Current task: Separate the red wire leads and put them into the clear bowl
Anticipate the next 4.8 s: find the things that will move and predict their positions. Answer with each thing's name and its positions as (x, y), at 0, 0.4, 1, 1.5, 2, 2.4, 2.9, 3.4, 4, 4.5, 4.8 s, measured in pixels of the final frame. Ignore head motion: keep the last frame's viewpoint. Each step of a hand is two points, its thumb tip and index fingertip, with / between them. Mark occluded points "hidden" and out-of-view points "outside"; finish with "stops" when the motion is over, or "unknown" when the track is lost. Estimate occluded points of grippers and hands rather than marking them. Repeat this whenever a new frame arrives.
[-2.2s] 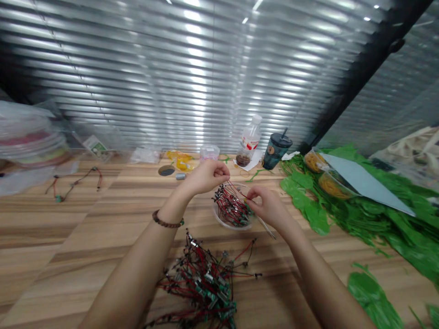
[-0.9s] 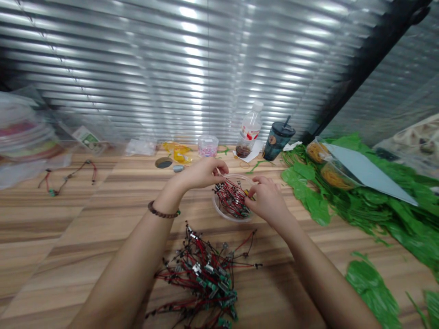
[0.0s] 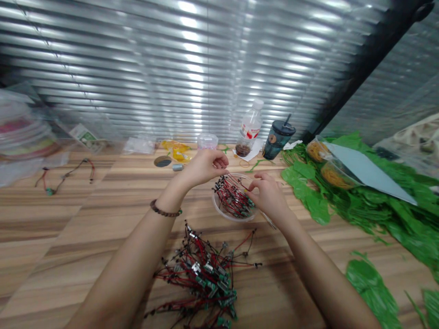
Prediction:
red wire lead: (174, 309) (174, 309) (174, 309) (174, 309) (174, 309) outside outside outside (237, 267) (233, 202) (234, 200)
left hand: (228, 173)/(226, 168) (228, 175)/(226, 169) (223, 168)/(222, 168) (223, 205)/(225, 196) (198, 278)/(219, 222) outside/(226, 270) (188, 316)/(216, 243) (195, 311)/(225, 245) (198, 307)/(224, 244) (212, 191)/(216, 196) (212, 187)/(216, 191)
right hand: (248, 190)/(249, 192) (251, 192)/(250, 189) (246, 192)/(247, 190) (256, 261)/(249, 255) (271, 274)/(257, 272) outside outside outside (266, 271)/(262, 276) (252, 209)/(250, 211) (254, 207)/(253, 210)

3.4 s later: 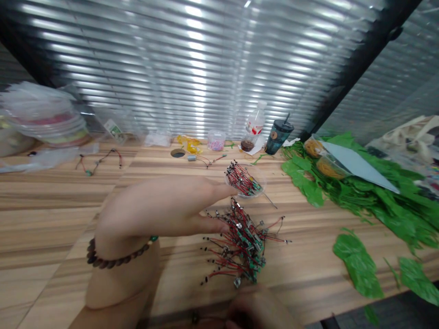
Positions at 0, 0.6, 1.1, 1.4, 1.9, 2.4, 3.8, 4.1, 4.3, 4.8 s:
red wire lead: (209, 320) (250, 212) (242, 182) (243, 180) (242, 176) (241, 176) hidden hidden hidden hidden
left hand: (226, 225)/(241, 197) (228, 224)/(239, 200) (225, 171)/(228, 177) (225, 169)/(228, 173) (235, 163)/(235, 165) (236, 165)/(237, 167) (223, 176)/(225, 180) (222, 176)/(223, 180) (219, 175)/(222, 179) (222, 172)/(223, 176)
right hand: outside (269, 224)/(266, 231) (257, 189)/(255, 190) (258, 188)/(258, 190) (249, 189)/(246, 184) (246, 188)/(244, 186) (232, 185)/(232, 185) (239, 185)/(233, 185) (244, 186)/(237, 185) (255, 187)/(249, 181)

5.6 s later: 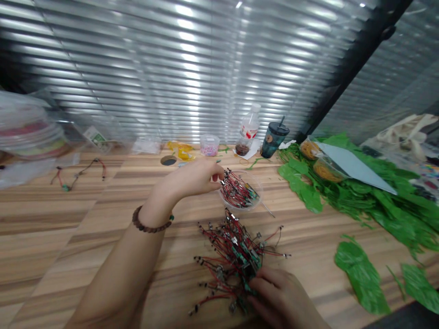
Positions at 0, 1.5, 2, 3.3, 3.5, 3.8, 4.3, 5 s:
red wire lead: hidden (232, 273) (221, 273) (239, 191) hidden hidden hidden hidden
red wire lead: hidden hidden hidden hidden hidden hidden (236, 256) (255, 244)
right hand: (258, 295)/(255, 296) (248, 287)/(244, 285) (240, 285)/(234, 284) (258, 199)/(253, 194) (256, 215)/(251, 209) (236, 272)/(234, 270) (245, 269)/(244, 275) (260, 268)/(254, 250)

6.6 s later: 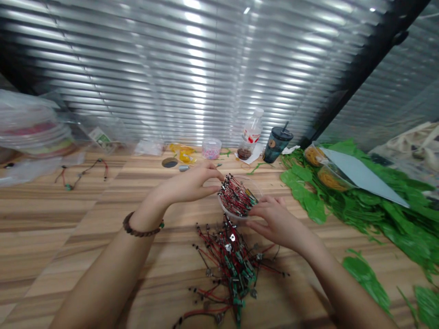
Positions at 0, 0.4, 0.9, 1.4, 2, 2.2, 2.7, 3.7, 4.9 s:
red wire lead: hidden hidden (233, 257) (238, 249) (242, 195) (237, 196) hidden hidden hidden
red wire lead: (200, 313) (200, 313) (200, 313) (200, 313) (200, 313) (200, 313) (200, 313) (203, 312) (236, 203)
left hand: (222, 188)/(226, 183) (223, 189)/(226, 185) (225, 199)/(227, 193) (227, 219)/(231, 219) (229, 181)/(230, 183) (227, 183)/(229, 182) (228, 185)/(224, 184) (223, 190)/(222, 191) (223, 194)/(223, 199)
right hand: (248, 224)/(250, 224) (252, 238)/(248, 230) (241, 288)/(234, 286) (253, 276)/(250, 273) (259, 213)/(257, 212) (252, 208)/(250, 208) (252, 211)/(249, 211) (242, 315)/(239, 312) (254, 209)/(253, 209)

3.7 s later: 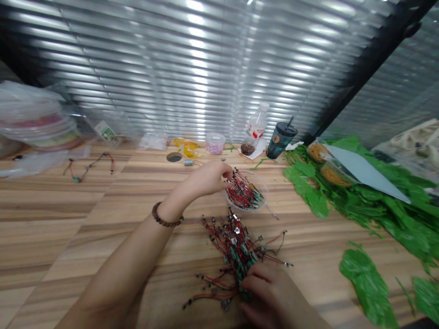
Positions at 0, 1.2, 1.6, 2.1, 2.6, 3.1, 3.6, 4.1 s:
red wire lead: (211, 296) (242, 195) (241, 195) hidden hidden hidden hidden hidden
red wire lead: hidden (238, 290) (238, 290) (238, 290) (238, 290) (237, 290) (244, 288) (251, 259)
left hand: (228, 183)/(227, 184) (228, 187)/(228, 192) (225, 187)/(227, 187) (240, 182)/(241, 181) (227, 187)/(231, 188) (225, 193)/(228, 190) (229, 206)/(230, 198) (232, 228)/(236, 224)
right hand: (247, 300)/(244, 296) (258, 201)/(257, 202) (261, 203)/(259, 203) (270, 201)/(269, 202) (274, 200)/(272, 202) (250, 298)/(251, 298) (259, 307)/(247, 299) (270, 278)/(262, 272)

